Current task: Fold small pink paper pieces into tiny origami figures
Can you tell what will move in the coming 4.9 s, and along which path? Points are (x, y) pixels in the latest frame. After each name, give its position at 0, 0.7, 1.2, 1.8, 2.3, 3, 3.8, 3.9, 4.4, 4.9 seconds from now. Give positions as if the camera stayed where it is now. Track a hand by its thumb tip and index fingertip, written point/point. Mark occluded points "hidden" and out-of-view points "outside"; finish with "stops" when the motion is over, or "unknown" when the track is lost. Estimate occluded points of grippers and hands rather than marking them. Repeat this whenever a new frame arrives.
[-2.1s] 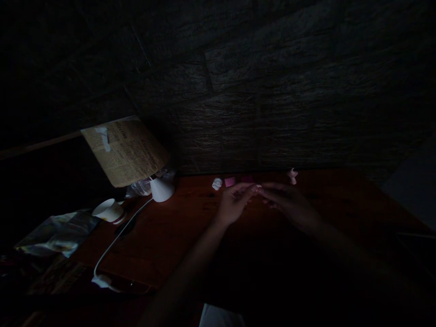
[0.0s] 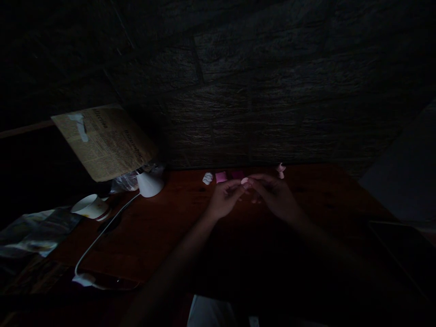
left hand: (250, 187)/(251, 186) (248, 184)/(251, 187) (246, 182)/(248, 185) (245, 182)/(246, 181) (246, 183)/(245, 180) (246, 182)/(242, 173) (246, 182)/(244, 178) (246, 183)/(244, 176) (249, 187)/(246, 182) (249, 188)/(248, 182)

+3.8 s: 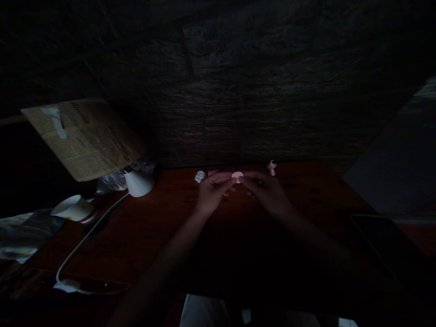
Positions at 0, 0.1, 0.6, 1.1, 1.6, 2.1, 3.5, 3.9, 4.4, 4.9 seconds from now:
small round pink piece: (237, 177) (237, 177) (237, 178) (236, 178) (238, 179) (235, 187) (234, 185) (232, 186) (234, 186) (232, 210)
left hand: (237, 180)/(235, 176) (237, 180)/(236, 174) (240, 184)/(238, 179) (240, 185)/(239, 179) (240, 183)/(240, 178) (237, 184)/(235, 179) (236, 182)/(236, 185) (240, 185)/(238, 189) (233, 178)/(233, 183) (222, 188)/(224, 184)
right hand: (239, 178)/(236, 178) (239, 178)/(237, 176) (239, 177)/(235, 179) (238, 179)/(235, 181) (238, 179)/(236, 182) (234, 187)/(232, 186) (232, 189)/(232, 180) (232, 190)/(233, 181) (234, 188)/(235, 182) (233, 207)/(230, 209)

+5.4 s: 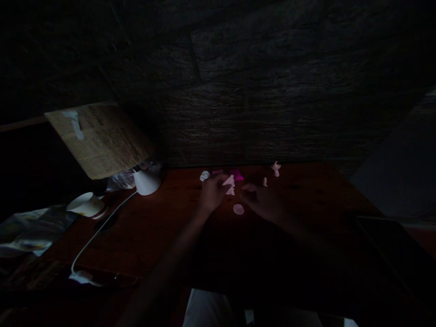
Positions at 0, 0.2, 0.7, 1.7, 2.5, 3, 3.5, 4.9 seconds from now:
irregular pale pink piece: (230, 184) (239, 189) (238, 189) (232, 183) (237, 174) (237, 183) (232, 185) (244, 183)
left hand: (228, 185)/(231, 179) (240, 188)/(240, 180) (239, 186)/(239, 180) (233, 176)/(232, 175) (216, 171)/(213, 168) (236, 177)/(232, 170) (241, 182)/(239, 174) (243, 179)/(246, 180)
right hand: (241, 194)/(238, 192) (244, 184)/(241, 176) (244, 183)/(240, 182) (243, 183)/(236, 183) (266, 159)/(264, 157) (243, 180)/(240, 178) (239, 187)/(237, 184) (241, 181)/(240, 178)

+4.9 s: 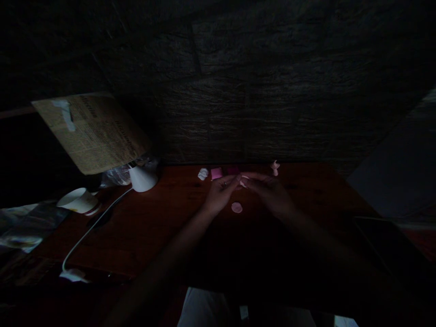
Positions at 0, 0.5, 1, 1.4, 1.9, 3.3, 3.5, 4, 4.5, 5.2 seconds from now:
irregular pale pink piece: (243, 182) (242, 181) (239, 178) (238, 178) (242, 187) (239, 181) (242, 180) (242, 176) (236, 175) (239, 184)
left hand: (243, 178)/(245, 179) (240, 177)/(243, 178) (237, 176)/(237, 172) (240, 177)/(239, 176) (245, 186)/(242, 180) (244, 187)/(239, 173) (246, 187)/(242, 176) (244, 179)/(241, 175) (238, 177)/(236, 174) (245, 192)/(242, 186)
right hand: (241, 180)/(239, 177) (241, 179)/(240, 178) (239, 185)/(239, 177) (241, 180)/(239, 177) (238, 180)/(242, 180) (240, 181)/(236, 181) (241, 180)/(238, 180) (241, 177)/(237, 179) (358, 235)/(350, 216) (241, 183)/(238, 185)

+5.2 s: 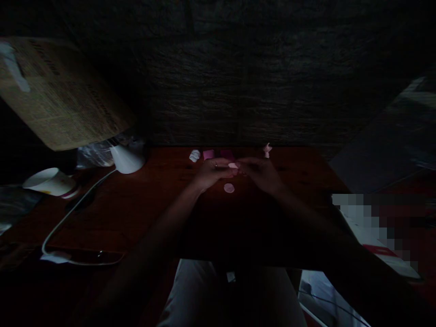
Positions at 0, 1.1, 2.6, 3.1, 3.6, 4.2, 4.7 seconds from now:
left hand: (240, 173)/(237, 168) (239, 162)/(236, 159) (240, 161)/(239, 161) (240, 161)/(237, 161) (242, 168)/(239, 166) (243, 169)/(241, 166) (234, 174)/(232, 175)
right hand: (235, 164)/(232, 166) (238, 162)/(236, 159) (240, 161)/(234, 162) (240, 162)/(235, 161) (239, 160)/(236, 159) (239, 160)/(238, 160) (234, 173)/(231, 173)

